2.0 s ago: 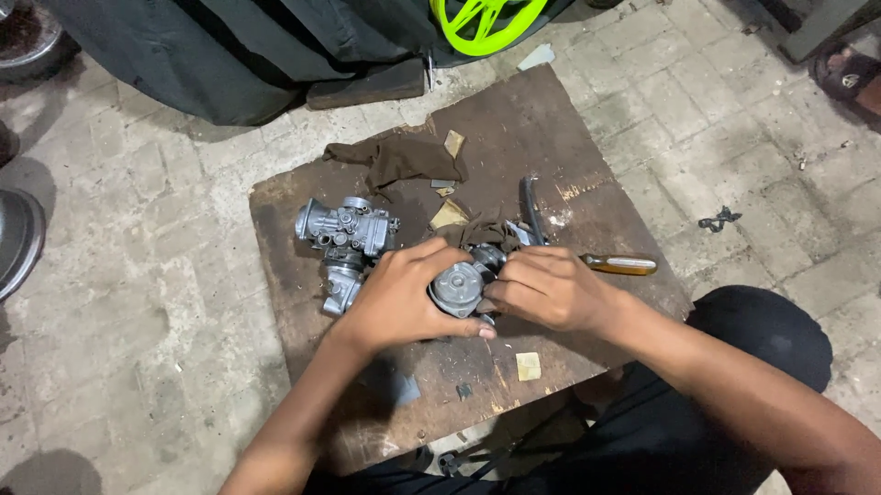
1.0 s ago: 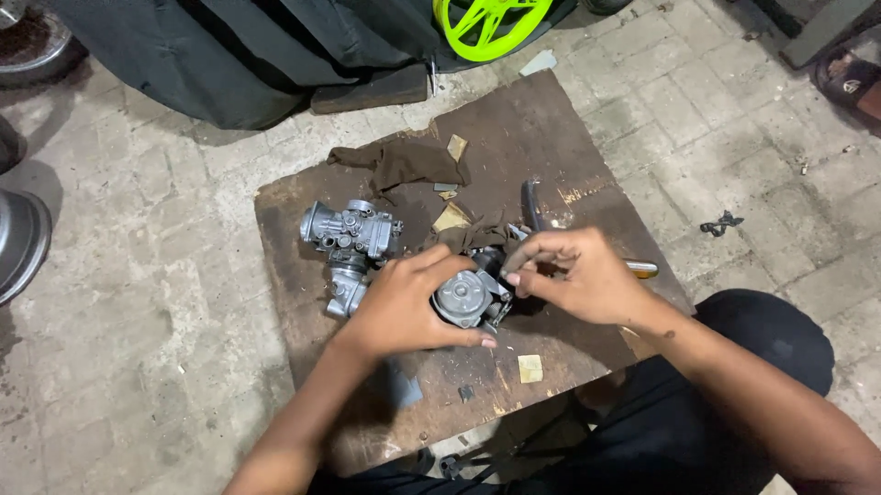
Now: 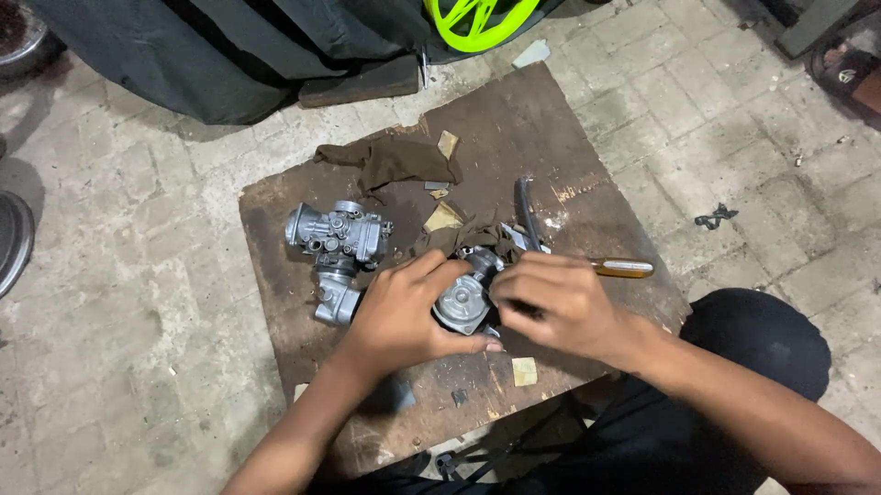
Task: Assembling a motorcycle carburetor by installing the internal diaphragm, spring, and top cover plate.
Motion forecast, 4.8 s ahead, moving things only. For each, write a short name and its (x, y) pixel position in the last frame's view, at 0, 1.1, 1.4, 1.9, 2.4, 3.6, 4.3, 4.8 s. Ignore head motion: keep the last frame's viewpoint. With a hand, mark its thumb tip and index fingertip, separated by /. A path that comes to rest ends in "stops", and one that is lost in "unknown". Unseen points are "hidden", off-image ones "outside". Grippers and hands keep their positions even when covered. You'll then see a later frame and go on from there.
carburetor with round metal top cover: (467, 296) (463, 299) (462, 305) (461, 315) (460, 306) (467, 306) stops
small folded piece of sandpaper: hidden (487, 290) (487, 313) (485, 321) (484, 305) (485, 295) (489, 319) (488, 324)
left hand: (487, 349)/(468, 275) (480, 354)/(467, 279) (485, 357)/(467, 283) (492, 373)/(461, 290) (485, 356)/(466, 282) (490, 359)/(472, 286) (497, 355)/(468, 291) (505, 350)/(465, 289)
right hand: (492, 299)/(492, 299) (501, 296)/(488, 297) (496, 315)/(490, 308) (491, 329)/(487, 323) (496, 307)/(489, 304) (491, 294)/(489, 287) (503, 321)/(492, 322) (497, 325)/(492, 324)

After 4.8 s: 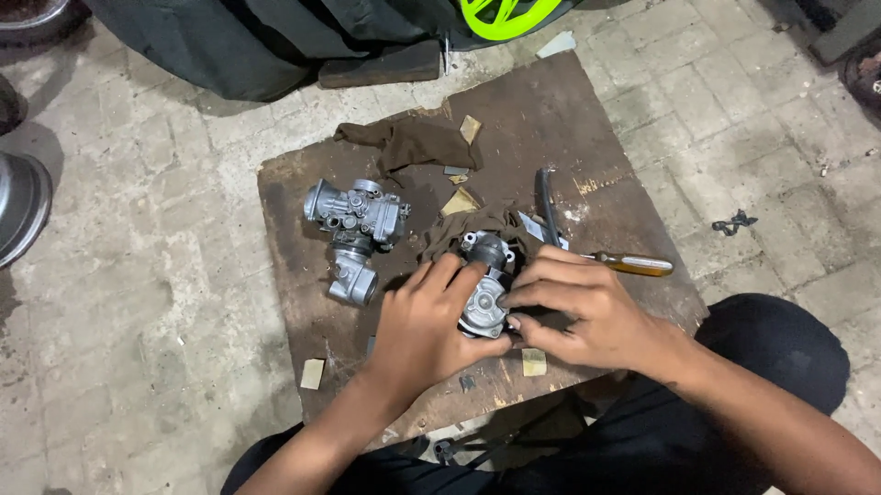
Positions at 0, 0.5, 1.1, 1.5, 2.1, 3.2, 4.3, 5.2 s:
carburetor with round metal top cover: (485, 290) (480, 290) (481, 286) (478, 288) (486, 291) (496, 304) stops
left hand: (517, 339)/(481, 275) (509, 338)/(477, 272) (511, 336)/(478, 272) (512, 338)/(474, 274) (510, 341)/(481, 276) (527, 360)/(485, 282) (523, 355)/(488, 290) (521, 352)/(491, 286)

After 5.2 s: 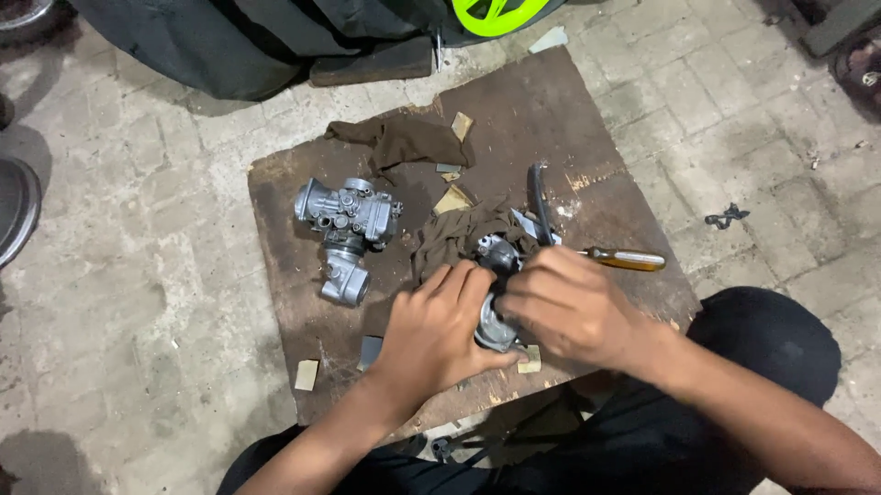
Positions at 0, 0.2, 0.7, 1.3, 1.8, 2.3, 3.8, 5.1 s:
carburetor with round metal top cover: (494, 302) (496, 298) (494, 300) (504, 306) (500, 306) (500, 314) (501, 318) (504, 326)
small folded piece of sandpaper: hidden hidden hidden (505, 287) (509, 301) (505, 304) (516, 296) (517, 301)
left hand: (517, 347)/(486, 282) (519, 344)/(486, 280) (531, 347)/(489, 278) (526, 348)/(493, 280) (527, 353)/(489, 272) (520, 363)/(499, 273) (515, 365)/(508, 283) (511, 371)/(516, 285)
right hand: (507, 301)/(499, 302) (505, 298)/(496, 303) (493, 321)/(489, 324) (515, 282)/(513, 283) (514, 298)/(515, 301) (511, 301)/(507, 307) (515, 317)/(518, 309) (524, 322)/(514, 308)

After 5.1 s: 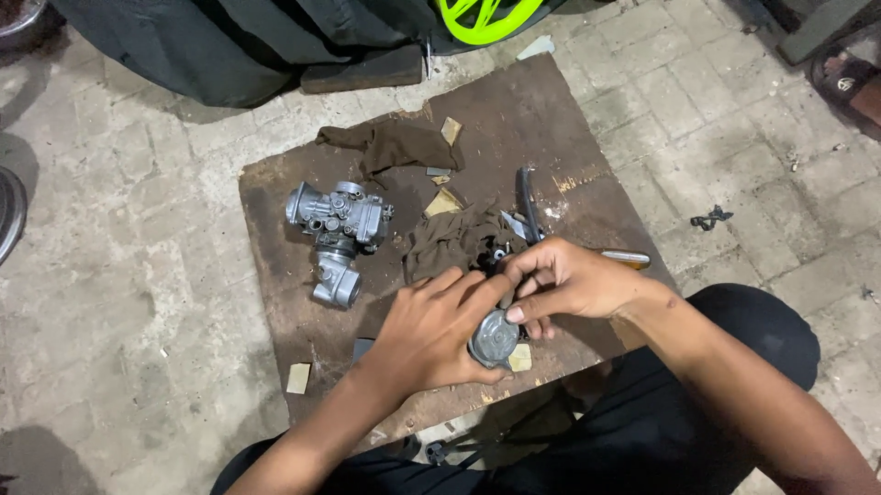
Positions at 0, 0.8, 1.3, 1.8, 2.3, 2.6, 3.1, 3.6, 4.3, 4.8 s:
carburetor with round metal top cover: (494, 323) (492, 325) (495, 331) (494, 332) (493, 335) (495, 337) (487, 325) (478, 300) stops
left hand: (502, 369)/(505, 283) (497, 371)/(507, 278) (507, 374)/(519, 286) (500, 373)/(517, 284) (499, 374)/(518, 286) (500, 376)/(520, 292) (491, 375)/(501, 283) (494, 347)/(486, 265) (500, 360)/(484, 269) (499, 358)/(485, 268)
right hand: (514, 319)/(504, 306) (515, 321)/(506, 305) (510, 320)/(501, 298) (516, 324)/(503, 304) (514, 326)/(507, 308) (515, 332)/(510, 319) (511, 331)/(513, 325) (504, 312)/(514, 312) stops

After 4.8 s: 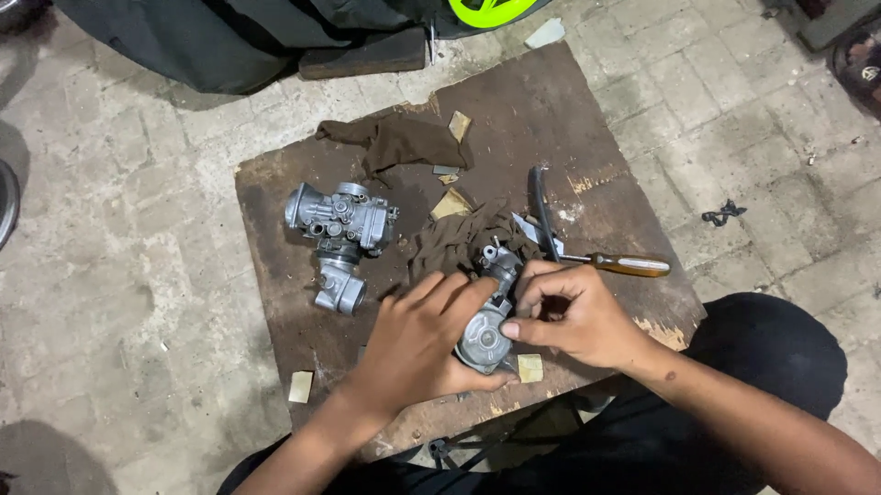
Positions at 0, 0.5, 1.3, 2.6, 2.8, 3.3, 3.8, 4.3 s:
right hand: (508, 333)/(524, 330) (500, 321)/(525, 326) (500, 320)/(525, 319) (510, 326)/(540, 319) (503, 315)/(536, 319) (509, 324)/(537, 322) (504, 322)/(536, 323) (510, 334)/(514, 322)

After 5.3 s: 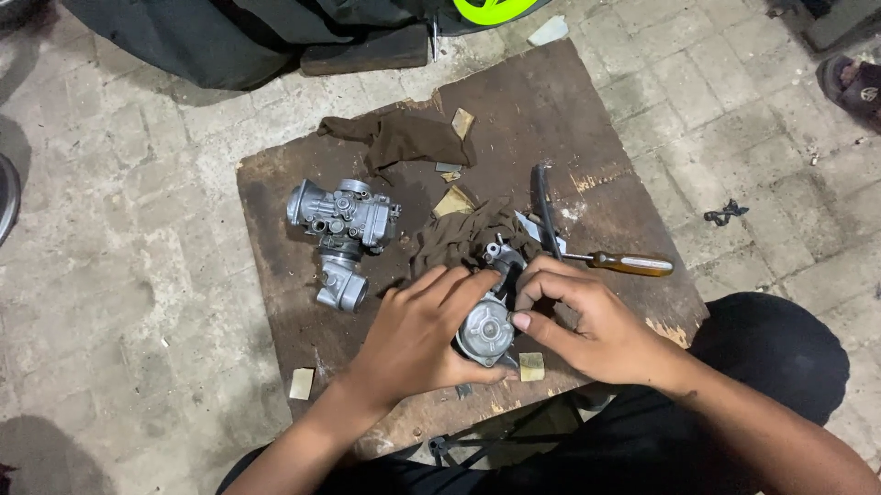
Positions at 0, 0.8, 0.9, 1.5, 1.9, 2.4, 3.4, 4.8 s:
carburetor with round metal top cover: (490, 313) (498, 307) (497, 303) (502, 308) (498, 305) (496, 304) (483, 299) (486, 296)
small folded piece of sandpaper: (515, 315) hidden hidden hidden (515, 334) (515, 329) (523, 309) (515, 317)
left hand: (504, 371)/(493, 273) (514, 358)/(496, 283) (514, 357)/(493, 281) (520, 361)/(502, 284) (518, 369)/(498, 287) (518, 364)/(491, 285) (511, 351)/(482, 274) (514, 346)/(483, 270)
right hand: (521, 321)/(527, 322) (532, 331)/(536, 327) (532, 325)/(538, 326) (531, 324)/(537, 321) (522, 343)/(534, 346) (525, 338)/(532, 342) (534, 321)/(537, 321) (523, 325)/(513, 320)

